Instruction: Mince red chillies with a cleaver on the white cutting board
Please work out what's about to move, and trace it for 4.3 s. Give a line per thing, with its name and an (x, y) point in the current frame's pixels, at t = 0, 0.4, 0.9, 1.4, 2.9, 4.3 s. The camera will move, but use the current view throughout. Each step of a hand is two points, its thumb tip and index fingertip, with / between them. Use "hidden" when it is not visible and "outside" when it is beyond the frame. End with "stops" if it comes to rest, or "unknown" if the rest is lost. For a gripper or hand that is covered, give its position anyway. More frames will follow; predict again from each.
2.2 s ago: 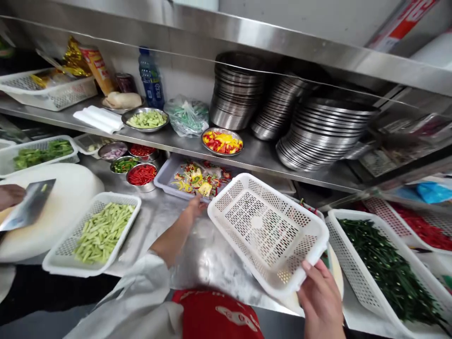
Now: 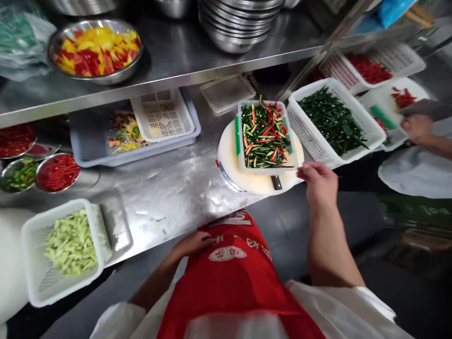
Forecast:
clear container of sliced chillies with green clips: (266, 136) (267, 139) (269, 138) (238, 164) (195, 176) (195, 176)
black-handled cleaver: (275, 179) (275, 179) (275, 179) (275, 179) (283, 145) (283, 164)
small red chilli piece: (217, 163) (217, 163) hidden hidden (259, 168) (265, 164)
left hand: (216, 237)/(215, 242) (222, 189)/(223, 187) (215, 167)/(217, 165) (201, 192)/(201, 193) (254, 173)/(255, 175) (255, 172)/(257, 173)
right hand: (298, 165)/(298, 164) (286, 170)/(285, 168) (296, 170)/(289, 157) (272, 198)/(268, 183) (296, 174)/(293, 162) (309, 191)/(313, 194)

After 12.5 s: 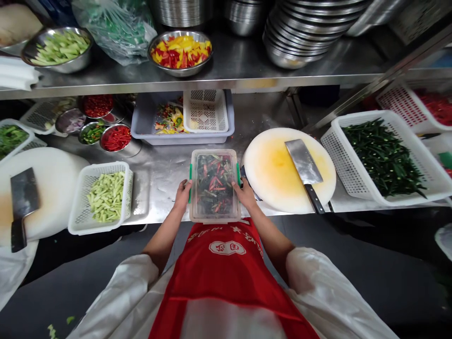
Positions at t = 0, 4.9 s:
clear container of sliced chillies with green clips: (215, 186) (290, 99)
translucent plastic lid: (215, 184) (287, 95)
left hand: (195, 180)/(193, 180) (428, 130)/(433, 112)
right hand: (232, 181)/(236, 180) outside

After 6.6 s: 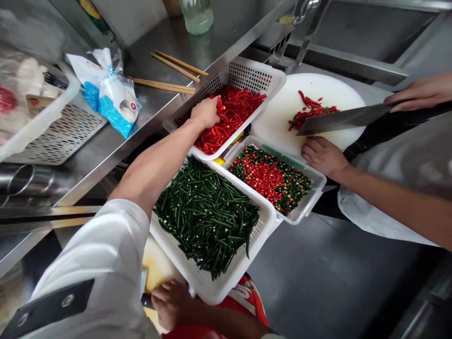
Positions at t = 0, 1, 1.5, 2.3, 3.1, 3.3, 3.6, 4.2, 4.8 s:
black-handled cleaver: (144, 285) (144, 285) (144, 285) hidden (146, 275) (148, 274) stops
handful of red chillies: (216, 111) (151, 211) outside (123, 296) stops
left hand: (218, 121)/(219, 108) (150, 211)/(151, 189) outside/(61, 338) (128, 306)/(124, 273) (108, 308)/(113, 298) (122, 312)/(124, 303) (128, 306)/(126, 308) (118, 310)/(117, 311) (104, 319)/(109, 321)

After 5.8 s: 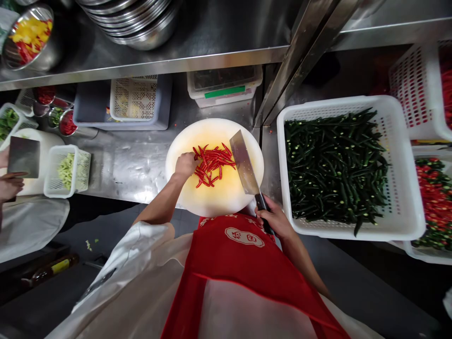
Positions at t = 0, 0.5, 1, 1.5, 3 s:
black-handled cleaver: (245, 164) (246, 164) (243, 170) (234, 169) (249, 172)
red chilli scraps: (185, 164) (182, 172) (114, 138) hidden hidden
left hand: (199, 162)/(195, 164) (186, 171)/(184, 173) (115, 137)/(111, 137) (114, 112)/(117, 120) unknown
right hand: (258, 213)/(253, 195) (254, 212)/(252, 201) (229, 211)/(237, 208) (216, 209)/(225, 205) (233, 214)/(239, 210)

